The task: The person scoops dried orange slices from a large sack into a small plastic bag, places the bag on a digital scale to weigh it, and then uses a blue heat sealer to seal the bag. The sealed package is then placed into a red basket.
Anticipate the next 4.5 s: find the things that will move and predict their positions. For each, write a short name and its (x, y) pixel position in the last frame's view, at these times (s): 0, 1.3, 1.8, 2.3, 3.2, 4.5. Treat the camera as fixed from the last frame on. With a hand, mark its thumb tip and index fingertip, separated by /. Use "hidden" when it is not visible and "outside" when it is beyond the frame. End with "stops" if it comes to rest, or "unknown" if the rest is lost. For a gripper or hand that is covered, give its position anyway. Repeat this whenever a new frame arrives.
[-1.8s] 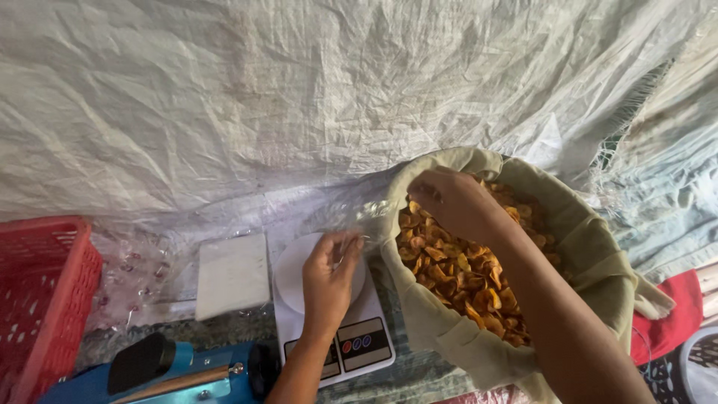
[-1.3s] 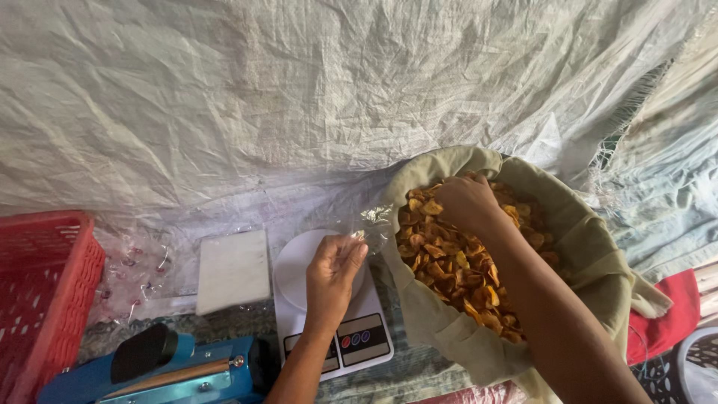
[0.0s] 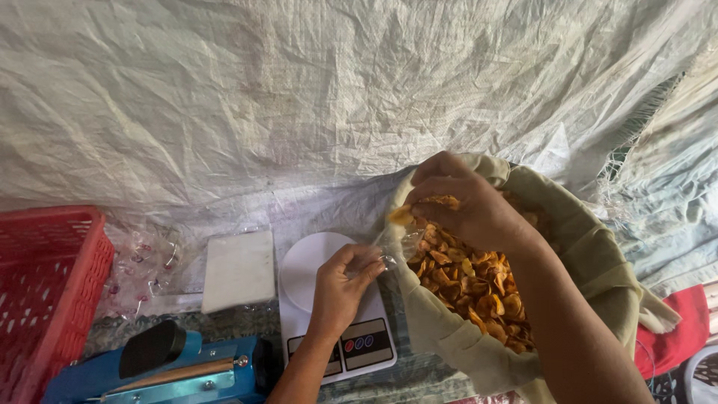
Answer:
small clear plastic bag: (388, 247) (395, 250) (392, 250) (398, 251) (387, 262) (398, 254)
dried orange slice: (399, 215) (385, 263) (383, 259) (384, 258) hidden hidden
left hand: (383, 266)/(377, 255) (381, 271)/(389, 264) stops
right hand: (412, 214)/(407, 199) (419, 187)/(420, 188) (419, 219)/(412, 215) (457, 196)/(450, 186) (377, 253)/(369, 265) (432, 228)/(432, 219)

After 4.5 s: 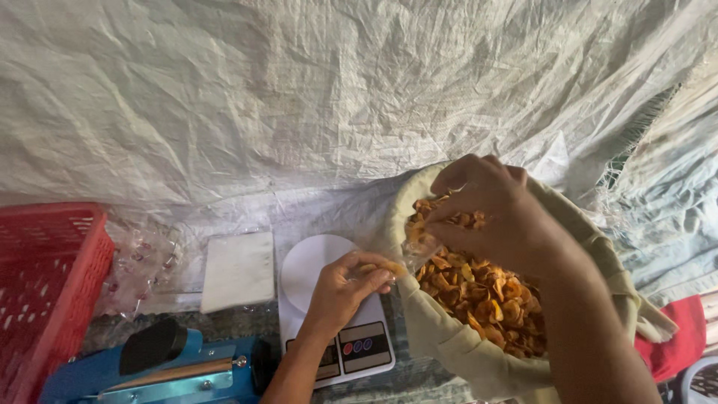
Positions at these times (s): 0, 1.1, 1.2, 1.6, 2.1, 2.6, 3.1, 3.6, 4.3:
small clear plastic bag: (397, 258) (378, 270) (383, 269) (380, 243) (383, 245) (387, 251) (384, 256) (389, 248) (395, 246)
right hand: (431, 232)/(432, 224) (385, 249)/(369, 248) (389, 257)/(370, 255) (422, 207)/(421, 215) (430, 228)/(432, 231) (429, 215)/(427, 200) (419, 246)/(414, 245) (447, 214)/(448, 222) (458, 213)/(455, 206)

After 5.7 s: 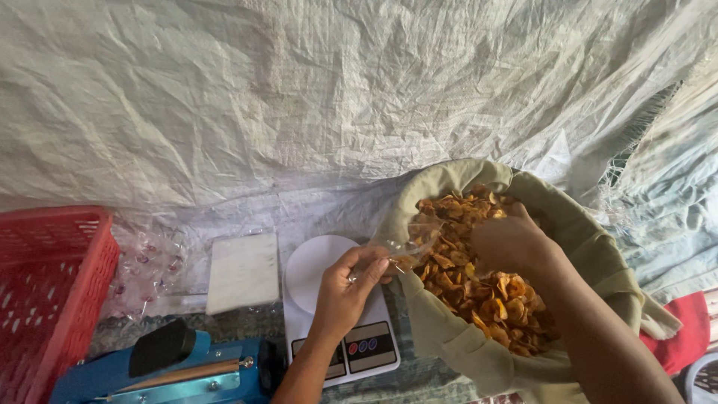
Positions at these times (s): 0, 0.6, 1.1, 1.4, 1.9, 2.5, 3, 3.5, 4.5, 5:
small clear plastic bag: (404, 244) (407, 246) (408, 248) (408, 249) (393, 265) (402, 250) (405, 253) (397, 261) (409, 263) (415, 258)
left hand: (382, 263)/(387, 255) (383, 264)/(388, 258) (384, 266)/(390, 260) (387, 268)/(390, 263) (396, 283)/(391, 264) (384, 270)/(387, 259) (386, 273)/(386, 262) (390, 280)/(387, 264) (393, 281)/(395, 263) (398, 281)/(399, 270)
right hand: (483, 279)/(485, 261) (464, 244)/(464, 206) (462, 237)/(464, 231) (466, 201)/(467, 191) (379, 265)/(377, 257) (460, 219)/(460, 219) (481, 228)/(476, 226) (425, 241)/(411, 243) (457, 219)/(457, 216) (484, 236)/(477, 224)

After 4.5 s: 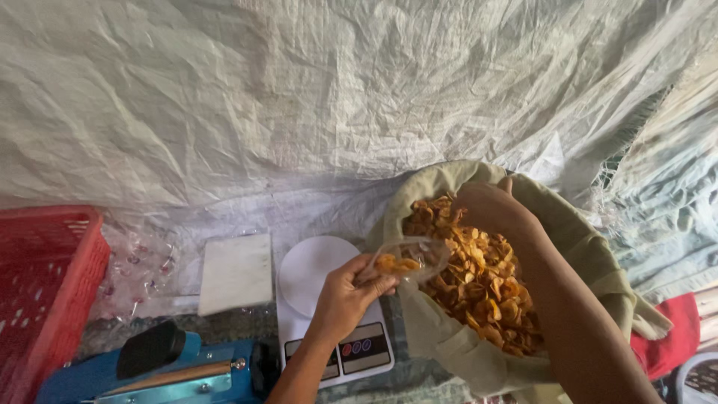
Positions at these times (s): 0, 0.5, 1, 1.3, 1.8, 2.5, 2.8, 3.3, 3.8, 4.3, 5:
small clear plastic bag: (406, 260) (411, 255) (404, 269) (400, 249) (400, 248) (399, 247) (403, 251) (400, 245) (403, 246) (395, 254) (397, 250)
left hand: (390, 279)/(391, 261) (394, 279)/(396, 268) (396, 282)/(398, 264) (382, 270)/(385, 259) (387, 270)/(388, 260) (385, 270)/(385, 258) (390, 272)/(388, 260) (384, 266)/(387, 251) (385, 268)/(388, 256) (388, 272)/(391, 259) (385, 271)/(382, 247)
right hand: (454, 216)/(454, 213) (482, 234)/(476, 221) (403, 253)/(386, 252) (438, 193)/(431, 190) (447, 236)/(449, 225) (445, 226)/(442, 223) (433, 223)/(431, 213) (461, 209)/(461, 208) (472, 221)/(472, 220) (405, 250)/(411, 246) (451, 216)/(434, 205)

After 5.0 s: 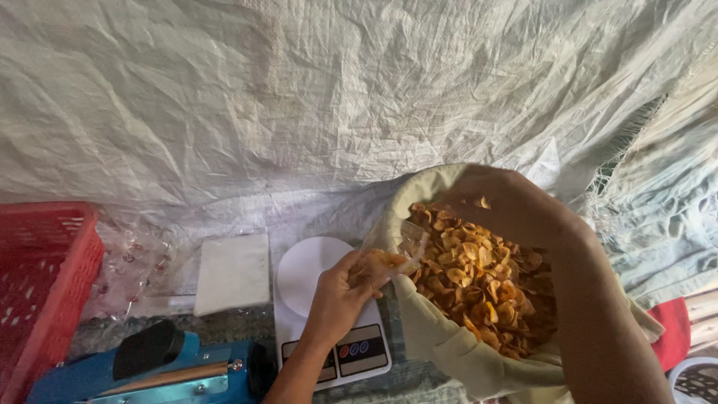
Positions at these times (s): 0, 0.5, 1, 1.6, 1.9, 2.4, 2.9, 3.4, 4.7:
left hand: (383, 274)/(380, 250) (388, 276)/(385, 264) (387, 279)/(385, 260) (394, 281)/(393, 264) (390, 276)/(385, 257) (389, 277)/(385, 258) (390, 281)/(388, 267) (389, 283)/(382, 267) (388, 282)/(383, 272)
right hand: (449, 220)/(432, 209) (473, 245)/(464, 239) (432, 240)/(429, 235) (412, 246)/(395, 235) (488, 238)/(506, 234) (486, 225)/(488, 226) (401, 248)/(392, 244) (411, 230)/(394, 220) (433, 232)/(426, 225)

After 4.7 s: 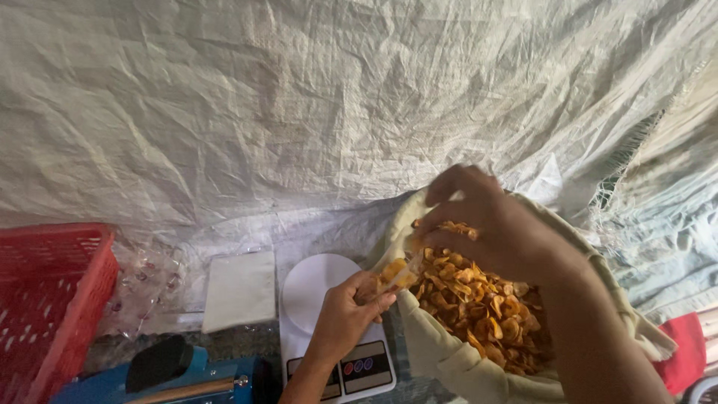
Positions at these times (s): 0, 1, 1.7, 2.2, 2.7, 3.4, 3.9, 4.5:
small clear plastic bag: (395, 269) (391, 271) (392, 268) (392, 279) (394, 288) (397, 276) stops
left hand: (392, 296)/(387, 286) (391, 292)/(385, 283) (391, 292)/(386, 279) (398, 300)/(394, 290) (400, 313)/(391, 277) (396, 300)/(389, 276) (398, 296)/(391, 281) (398, 302)/(393, 277)
right hand: (432, 246)/(426, 239) (465, 250)/(474, 234) (473, 230)/(460, 223) (401, 264)/(391, 266) (396, 260)/(385, 260) (448, 269)/(454, 261) (467, 248)/(461, 235) (410, 256)/(403, 262)

